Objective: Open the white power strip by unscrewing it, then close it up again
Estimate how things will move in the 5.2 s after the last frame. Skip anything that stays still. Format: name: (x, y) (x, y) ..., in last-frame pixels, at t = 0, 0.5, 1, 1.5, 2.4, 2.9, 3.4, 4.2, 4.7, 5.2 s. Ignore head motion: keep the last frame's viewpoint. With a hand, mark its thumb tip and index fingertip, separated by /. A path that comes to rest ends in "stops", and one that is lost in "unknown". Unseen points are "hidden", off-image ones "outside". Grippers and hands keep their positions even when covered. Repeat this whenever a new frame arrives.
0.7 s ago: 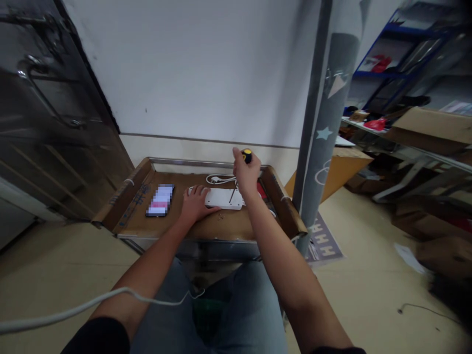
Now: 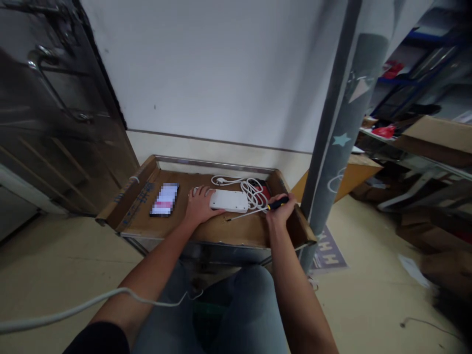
black and yellow screwdriver: (270, 206) (267, 202) (264, 200) (265, 198) (261, 196) (261, 194) (258, 193) (256, 193) (257, 188) (273, 176)
left hand: (224, 207)/(215, 191) (223, 208)/(214, 191) (219, 207)/(211, 190) (219, 207)/(211, 189) (222, 209)/(223, 207) (217, 202)/(218, 200) (217, 200)/(215, 199) (217, 200)/(213, 198) (219, 201)/(214, 191) (222, 203)/(216, 192)
right hand: (285, 182)/(282, 180) (283, 182)/(278, 180) (278, 180)/(273, 178) (281, 180)/(275, 179) (287, 182)/(271, 191) (286, 181)/(271, 191) (283, 181)/(268, 190) (280, 180)/(265, 189) (278, 174)/(266, 182) (293, 158)/(286, 173)

